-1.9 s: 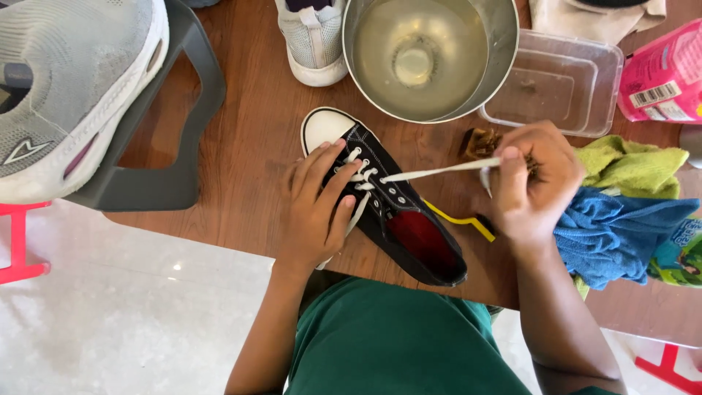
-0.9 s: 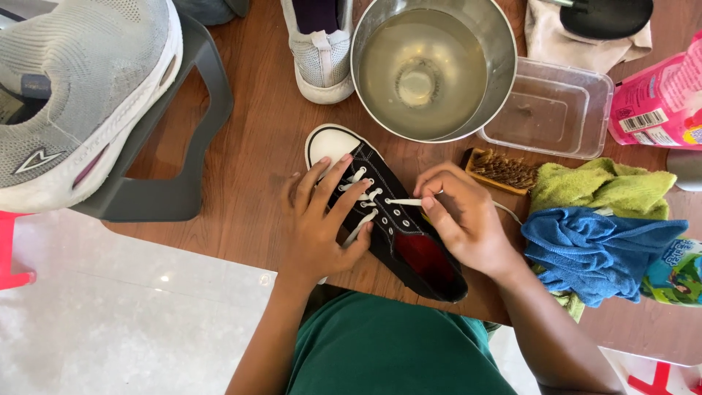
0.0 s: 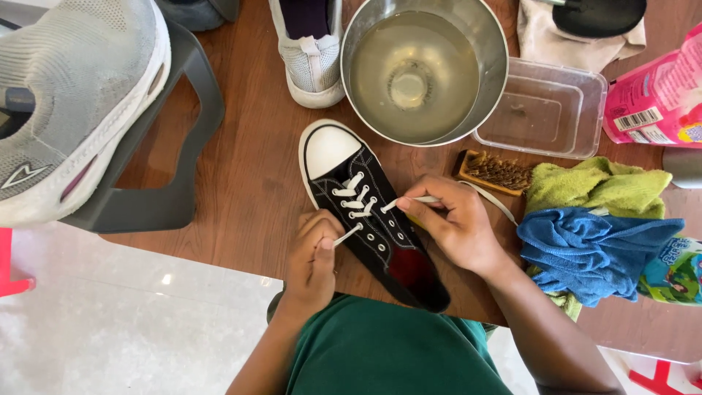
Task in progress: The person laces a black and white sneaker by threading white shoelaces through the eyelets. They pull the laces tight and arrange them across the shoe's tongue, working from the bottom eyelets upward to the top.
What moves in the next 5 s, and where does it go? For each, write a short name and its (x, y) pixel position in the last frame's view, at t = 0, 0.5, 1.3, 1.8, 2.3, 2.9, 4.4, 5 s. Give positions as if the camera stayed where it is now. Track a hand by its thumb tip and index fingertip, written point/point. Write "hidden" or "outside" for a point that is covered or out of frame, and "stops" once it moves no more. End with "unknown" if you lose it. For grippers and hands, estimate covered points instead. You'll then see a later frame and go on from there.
black and white canvas sneaker: (371, 215) (371, 220) (389, 216) (387, 220) (369, 222) (365, 221) stops
white shoelace: (364, 204) (368, 204) (438, 225) (394, 209) (368, 208) (368, 208) (362, 208) (361, 214)
left hand: (323, 236)/(330, 259) (332, 227)/(331, 243) (414, 233)/(412, 238) (411, 265)/(382, 229) (362, 248)/(357, 265) (347, 233)/(352, 226) (350, 238)/(352, 228) (347, 232)/(354, 226)
right hand: (398, 201)/(400, 208) (427, 201)/(422, 209) (530, 153)/(538, 148) (466, 212)/(448, 224) (427, 233)/(402, 235) (394, 253)/(386, 224) (384, 242)/(384, 243) (374, 242)/(371, 238)

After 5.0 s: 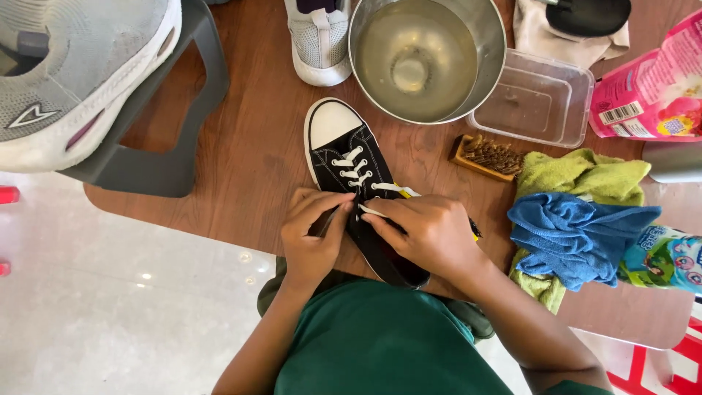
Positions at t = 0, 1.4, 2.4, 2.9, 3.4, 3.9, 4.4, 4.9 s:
white shoelace: (362, 184) (357, 182) (356, 183) (354, 181) (347, 189) (349, 192) (356, 208) (364, 222)
left hand: (348, 201)/(355, 194) (338, 220)/(338, 213) (348, 215)/(338, 225) (339, 217)/(318, 232) (336, 212)/(331, 212) (339, 215)/(328, 242) (358, 289)/(377, 281) (338, 226)/(354, 229)
right hand: (373, 212)/(370, 208) (382, 222)/(386, 214) (390, 209)/(391, 205) (398, 200)/(403, 205) (393, 212)/(394, 207) (399, 202)/(397, 201) (383, 258)/(385, 238) (453, 247)/(440, 261)

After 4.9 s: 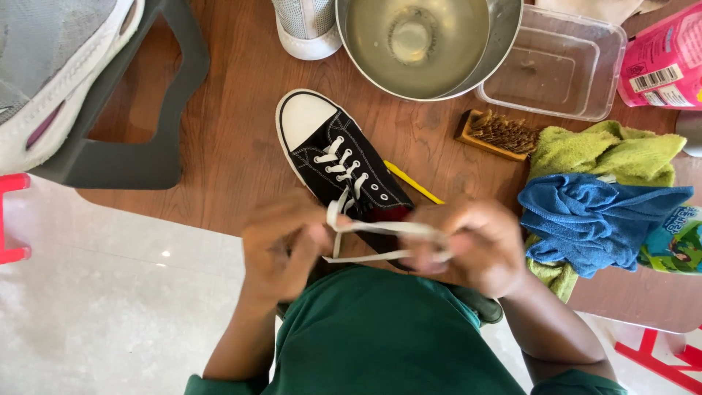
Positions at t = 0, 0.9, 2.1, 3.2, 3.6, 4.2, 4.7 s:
black and white canvas sneaker: (351, 176) (337, 166) (343, 170) (358, 165) (354, 174) (358, 177) (347, 173)
white shoelace: (351, 219) (351, 190) (348, 189) (352, 189) (349, 191) (349, 193) (343, 193)
left hand: (323, 224)/(342, 226) (319, 172)/(334, 164) (320, 172)/(319, 152) (332, 147)/(324, 151) (316, 145)/(323, 151) (308, 150)/(310, 154) (314, 151)/(311, 156)
right hand: (448, 249)/(435, 262) (395, 173)/(389, 168) (373, 168)/(377, 170) (391, 221)/(436, 226) (389, 190)/(394, 210) (406, 169)/(393, 161) (365, 218)/(394, 213)

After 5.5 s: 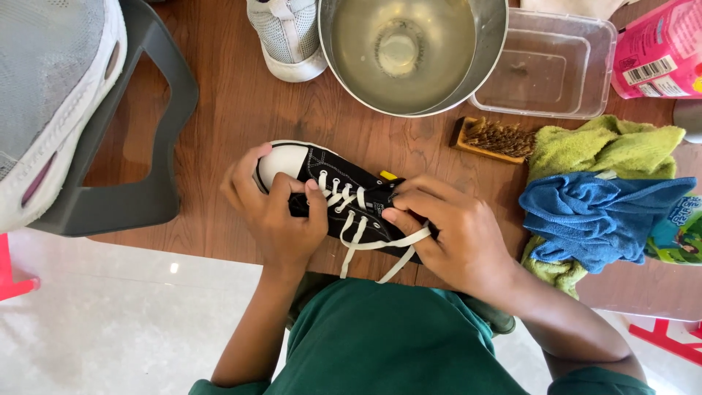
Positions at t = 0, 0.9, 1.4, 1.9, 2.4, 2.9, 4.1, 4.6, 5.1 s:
white shoelace: (355, 225) (352, 229) (353, 227) (353, 232) (382, 246) (359, 250) (347, 252) (346, 229) (335, 256)
left hand: (308, 180)/(299, 200) (312, 192)/(303, 212) (309, 190)/(315, 192) (310, 190)/(324, 174) (360, 254)/(365, 243) (364, 250)/(353, 255) (313, 269)/(319, 272) (290, 293)/(299, 243) (293, 293)/(302, 304)
right hand: (387, 208)/(391, 214) (380, 219)/(381, 242) (383, 238)/(386, 247) (394, 225)/(411, 234) (447, 279)/(452, 302) (398, 272)/(377, 254) (408, 248)/(409, 230) (426, 262)/(445, 256) (429, 262)/(428, 260)

